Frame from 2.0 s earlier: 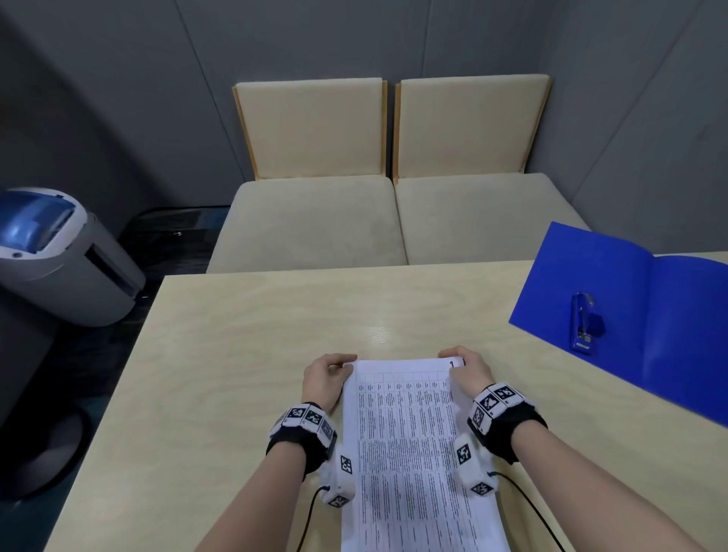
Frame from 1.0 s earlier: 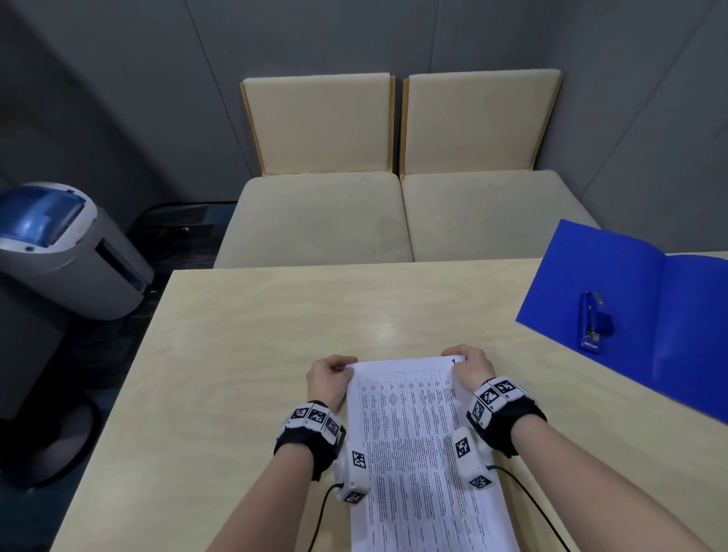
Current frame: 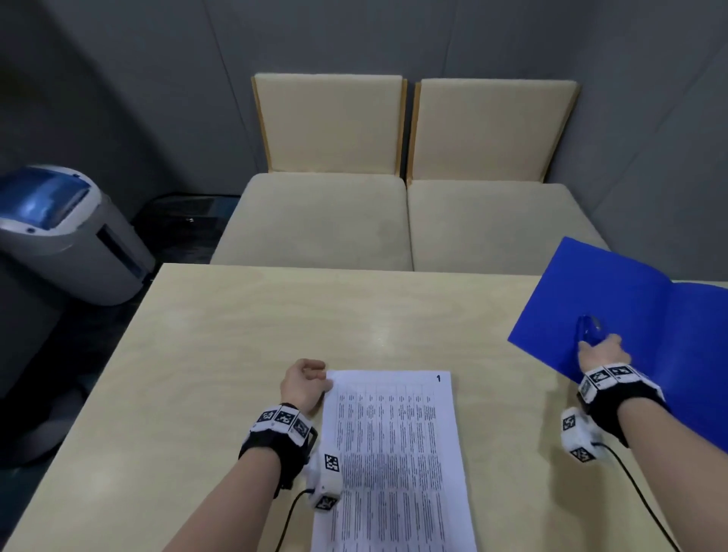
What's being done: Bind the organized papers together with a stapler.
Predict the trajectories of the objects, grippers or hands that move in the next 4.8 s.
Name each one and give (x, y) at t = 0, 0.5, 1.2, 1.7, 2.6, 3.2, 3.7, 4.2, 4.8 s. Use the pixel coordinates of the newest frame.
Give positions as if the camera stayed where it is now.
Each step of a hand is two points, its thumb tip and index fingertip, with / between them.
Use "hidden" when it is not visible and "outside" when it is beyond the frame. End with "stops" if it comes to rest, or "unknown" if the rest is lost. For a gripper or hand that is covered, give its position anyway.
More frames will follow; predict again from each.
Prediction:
blue stapler: (591, 335) (501, 293) (335, 334) (326, 331) (330, 339) (325, 339) (320, 338) (321, 336) (346, 332)
left hand: (331, 387)/(326, 369) (329, 385)/(325, 369) (327, 387)/(319, 368) (331, 385)/(323, 366) (334, 380)/(322, 365) (329, 399)/(320, 390) (335, 383)/(324, 376) (333, 385)/(330, 379) (327, 409)/(322, 387)
right hand: (583, 349)/(609, 351) (483, 307)/(489, 304) (322, 331)/(341, 336) (317, 341)/(337, 337) (313, 325)/(331, 352) (313, 326)/(325, 352) (309, 329)/(323, 348) (311, 330)/(321, 345) (340, 328)/(353, 329)

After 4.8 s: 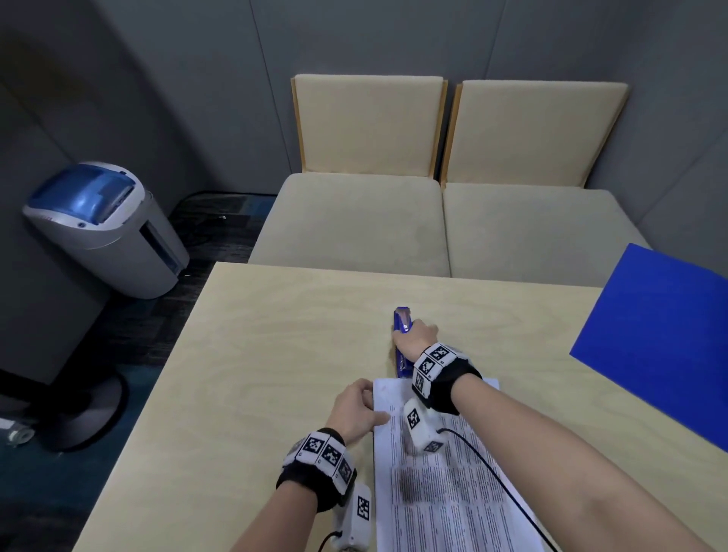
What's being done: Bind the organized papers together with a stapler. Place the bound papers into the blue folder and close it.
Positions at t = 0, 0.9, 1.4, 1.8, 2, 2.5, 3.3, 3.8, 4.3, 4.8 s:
stack of printed papers: (448, 472) (472, 427) outside outside outside outside outside outside outside outside
blue stapler: (403, 339) (425, 342) (438, 344) stops
blue folder: (645, 334) (645, 334) outside outside (701, 389) (671, 392) (647, 388) (649, 400) stops
left hand: (386, 417)/(380, 395) (396, 344)/(386, 323) (618, 393)/(610, 365) (622, 414)/(604, 390) (574, 431)/(541, 431) (669, 484)/(654, 413) (670, 451)/(664, 449) (699, 545)/(679, 443) (722, 546)/(696, 444) outside/(702, 440)
right hand: (397, 334)/(407, 336) (503, 423)/(494, 402) outside outside outside outside outside outside outside outside

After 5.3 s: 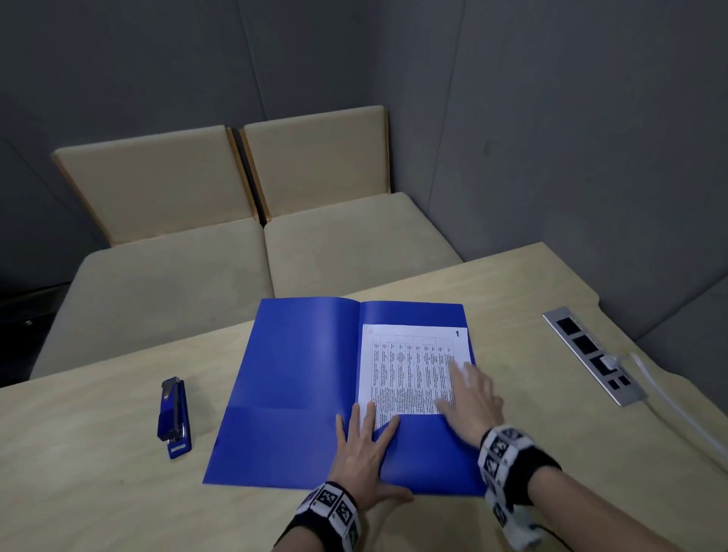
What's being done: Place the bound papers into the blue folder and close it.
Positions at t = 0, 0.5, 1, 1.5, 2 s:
blue folder: (356, 393) (355, 390) (368, 409) (381, 392) (292, 416)
left hand: (421, 479)/(386, 419) (256, 406)/(211, 390) (309, 340)/(331, 357) (401, 499)/(383, 422) (326, 518)/(307, 472)
right hand: (437, 398)/(453, 359) (415, 438)/(431, 391) (424, 402)/(422, 402) (437, 397)/(441, 367) (338, 478)/(338, 427)

